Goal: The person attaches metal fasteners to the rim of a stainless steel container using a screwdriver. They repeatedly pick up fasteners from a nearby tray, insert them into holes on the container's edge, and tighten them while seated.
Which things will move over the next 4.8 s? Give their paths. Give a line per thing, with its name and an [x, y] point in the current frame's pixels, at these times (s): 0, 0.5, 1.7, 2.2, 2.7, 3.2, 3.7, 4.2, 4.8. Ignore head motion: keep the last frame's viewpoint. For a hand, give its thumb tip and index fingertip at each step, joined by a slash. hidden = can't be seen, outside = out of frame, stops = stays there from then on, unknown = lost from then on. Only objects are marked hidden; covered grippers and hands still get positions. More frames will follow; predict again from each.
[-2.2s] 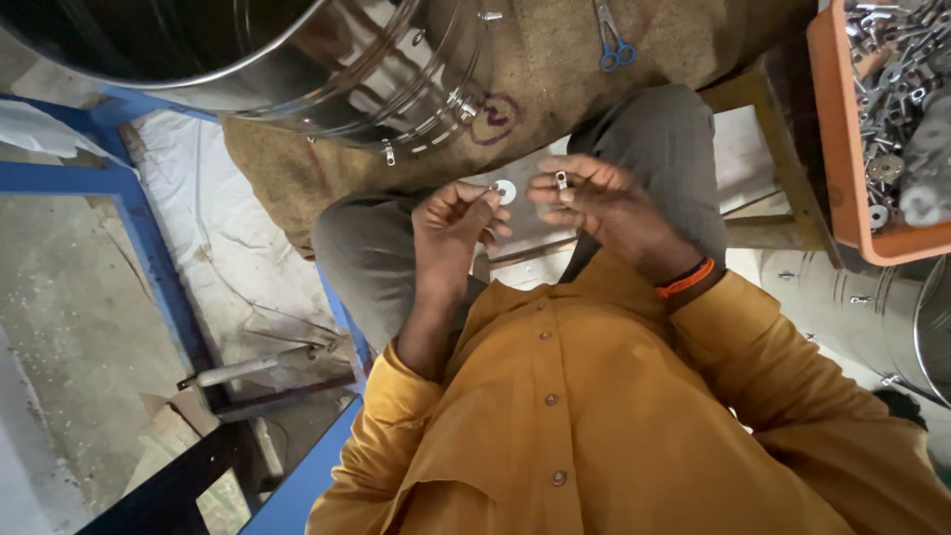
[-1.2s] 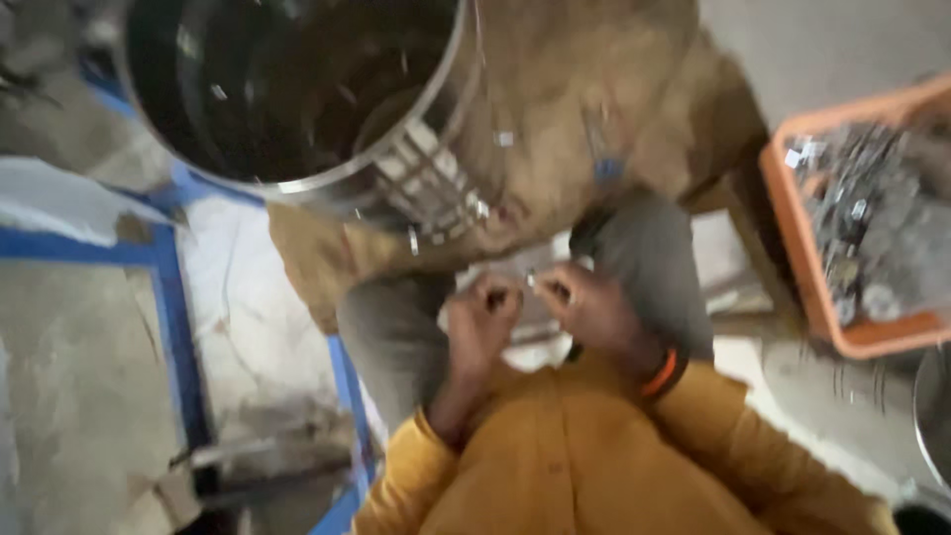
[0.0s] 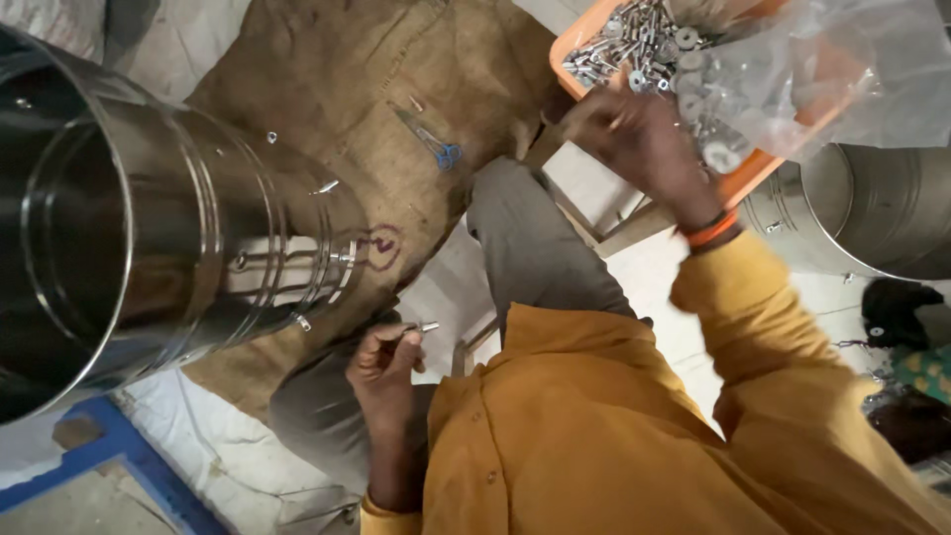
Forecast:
stainless steel drum shell: [156, 230] [156, 230] [156, 230] [156, 230] [156, 230] [156, 230] [69, 237] [89, 247] [89, 247]
metal eye bolt: [422, 328] [416, 334] [397, 320] [386, 309] [269, 241] [249, 245] [239, 245] [260, 219] [251, 232]
round metal washer: [415, 330] [407, 337] [398, 321] [387, 308] [275, 238] [246, 246] [233, 246] hidden hidden
left hand: [415, 334]/[411, 329] [406, 340]/[403, 338] [388, 322]/[393, 327] [371, 320]/[377, 318] [401, 365]/[400, 343] [359, 360]/[371, 347] [103, 361]/[5, 377] [36, 309]/[57, 314] [210, 195]/[214, 169]
right hand: [572, 144]/[564, 137] [625, 95]/[636, 92] [396, 337]/[379, 317] [397, 305]/[391, 295] [287, 245]/[283, 231] [258, 257]/[260, 240] [248, 249]/[252, 230] [269, 230]/[262, 209] [270, 238]/[257, 218]

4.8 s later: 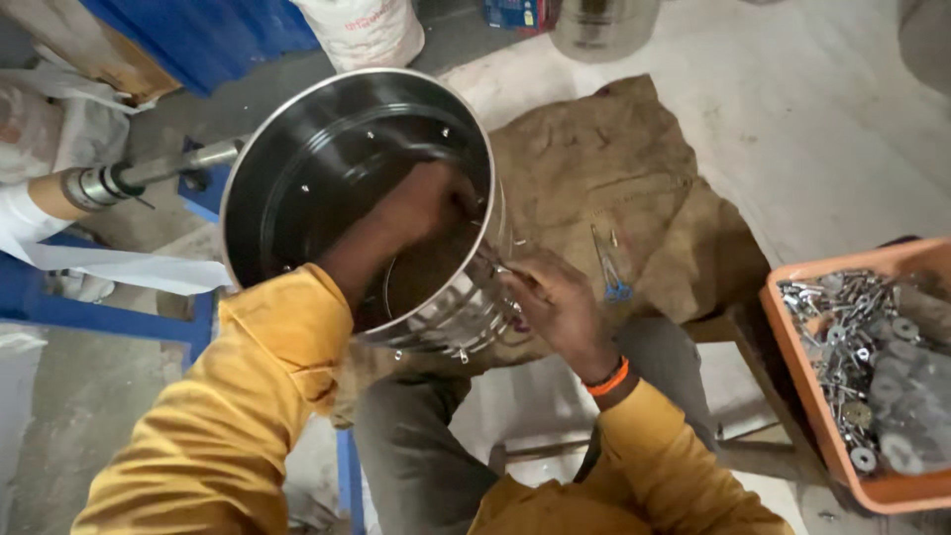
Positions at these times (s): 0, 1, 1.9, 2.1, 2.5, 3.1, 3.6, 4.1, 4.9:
left hand: [462, 217]/[478, 202] [474, 224]/[487, 213] [476, 260]/[490, 237] [474, 262]/[488, 243] [476, 262]/[490, 243] [479, 261]/[497, 250] [481, 258]/[499, 244] [483, 258]/[496, 231] [491, 234]/[498, 227]

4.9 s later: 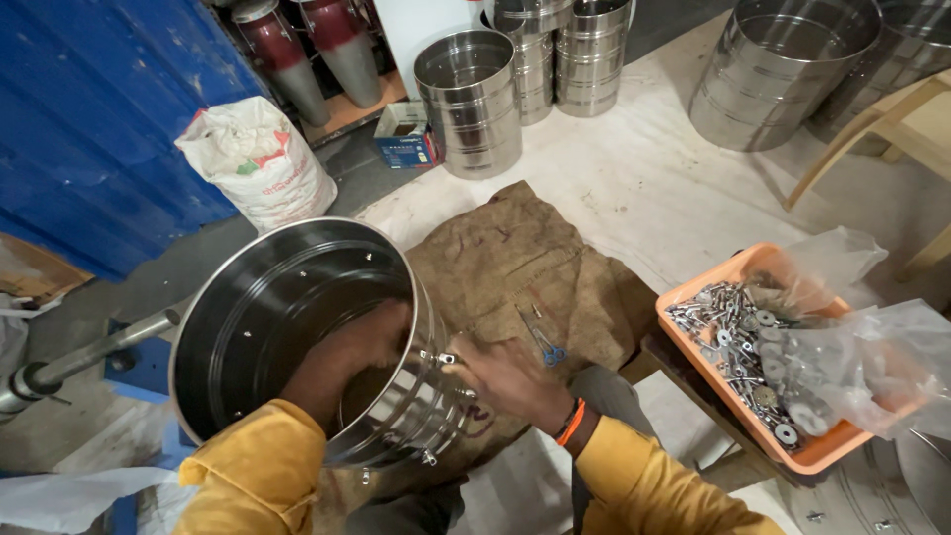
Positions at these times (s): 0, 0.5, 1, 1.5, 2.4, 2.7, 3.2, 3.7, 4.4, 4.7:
right hand: [452, 371]/[455, 359] [443, 361]/[453, 367] [447, 354]/[458, 369] [446, 349]/[462, 372] [454, 347]/[468, 370] stops

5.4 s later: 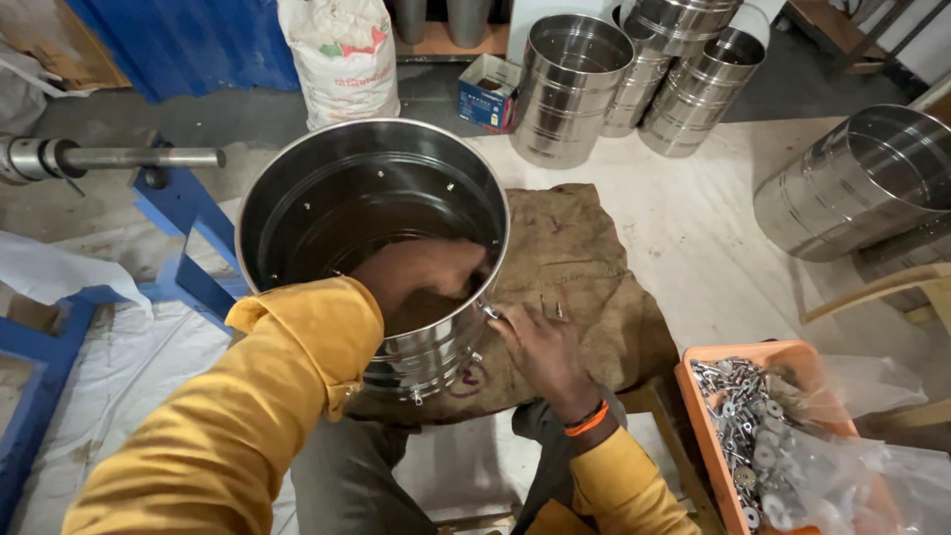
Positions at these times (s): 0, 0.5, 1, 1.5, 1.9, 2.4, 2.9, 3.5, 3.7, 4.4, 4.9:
stainless steel drum shell: [374, 259] [374, 259] [374, 259] [374, 259] [374, 259] [356, 280] [433, 267] [489, 284] stops
metal eye bolt: [489, 312] [487, 308] [483, 310] [485, 310] [520, 230] stops
round metal washer: hidden hidden hidden hidden hidden hidden hidden hidden hidden [510, 448] [486, 479]
left hand: [466, 302]/[488, 282] [471, 300]/[489, 287] [470, 299]/[487, 285] [473, 304]/[495, 286] [474, 293]/[495, 282] [399, 345]/[369, 335] [410, 323]/[373, 336] [478, 388]/[479, 366] [512, 426]/[515, 408] [513, 455]/[509, 456] [487, 463]/[489, 478]
right hand: [494, 325]/[500, 311] [497, 316]/[498, 321] [488, 318]/[504, 321] [493, 313]/[493, 328] [520, 338]/[500, 358] [584, 395]/[575, 410] [743, 402]/[739, 393] [737, 401]/[735, 399] [721, 412]/[720, 405] [708, 397]/[703, 390] [695, 391]/[698, 385]

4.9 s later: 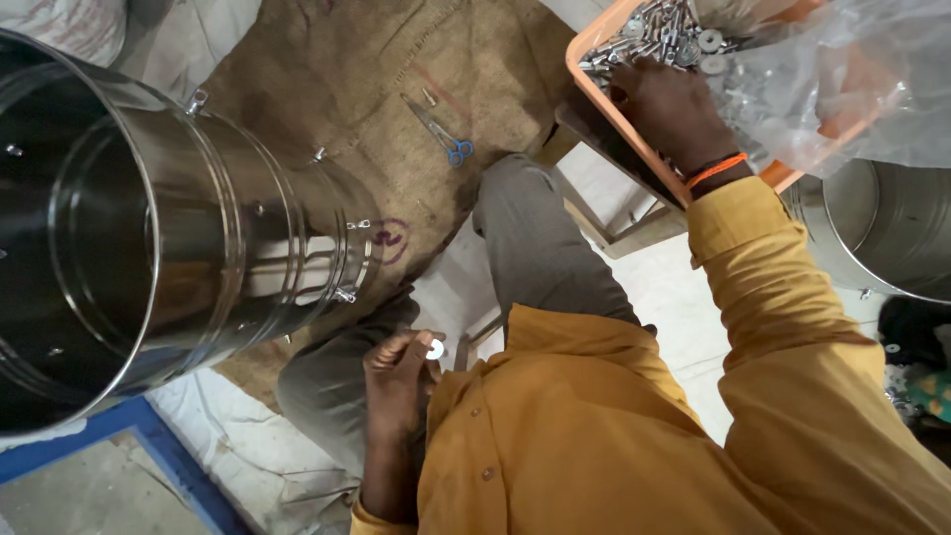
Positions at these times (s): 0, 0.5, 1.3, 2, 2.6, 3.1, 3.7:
round metal washer: [434, 349] hidden hidden hidden [428, 303] [430, 307] [438, 302]
left hand: [427, 336]/[437, 346] [410, 333]/[422, 342] [421, 346]/[430, 333] [423, 333]/[422, 315] [426, 317]/[428, 281] [431, 324]/[424, 280] [439, 316]/[429, 294]
right hand: [616, 99]/[618, 88] [665, 82]/[663, 77] [690, 74]/[684, 63] [625, 121]/[616, 110] [439, 299]/[435, 289] [441, 307]/[441, 298] [458, 299]/[457, 291]

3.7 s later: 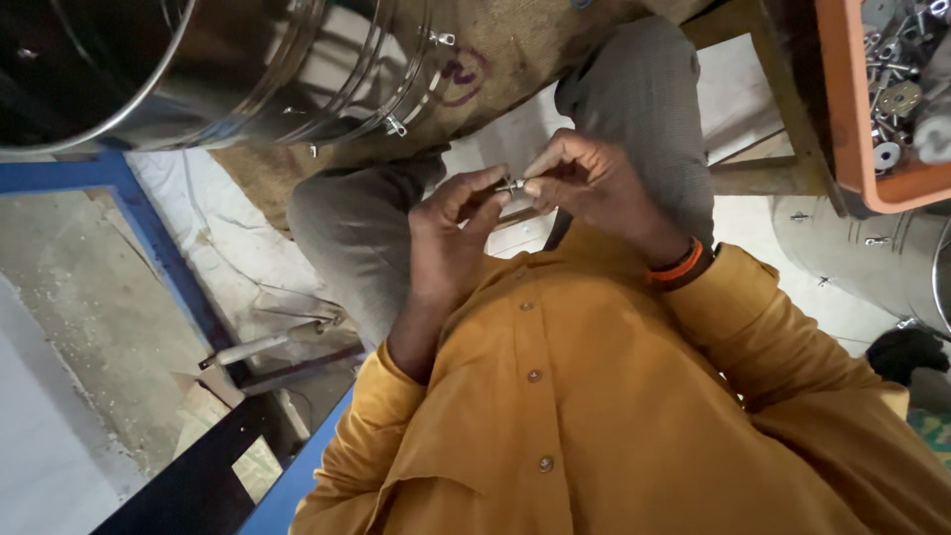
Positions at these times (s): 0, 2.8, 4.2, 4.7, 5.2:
round metal washer: [510, 184] hidden [481, 107] outside outside
metal eye bolt: [514, 186] hidden [477, 106] outside outside
left hand: [506, 200]/[503, 171] [470, 201]/[473, 204] [435, 204]/[438, 198] [452, 231]/[450, 218] [421, 233]/[423, 217]
right hand: [533, 188]/[534, 178] [770, 81]/[780, 39] [504, 113]/[497, 104] outside outside

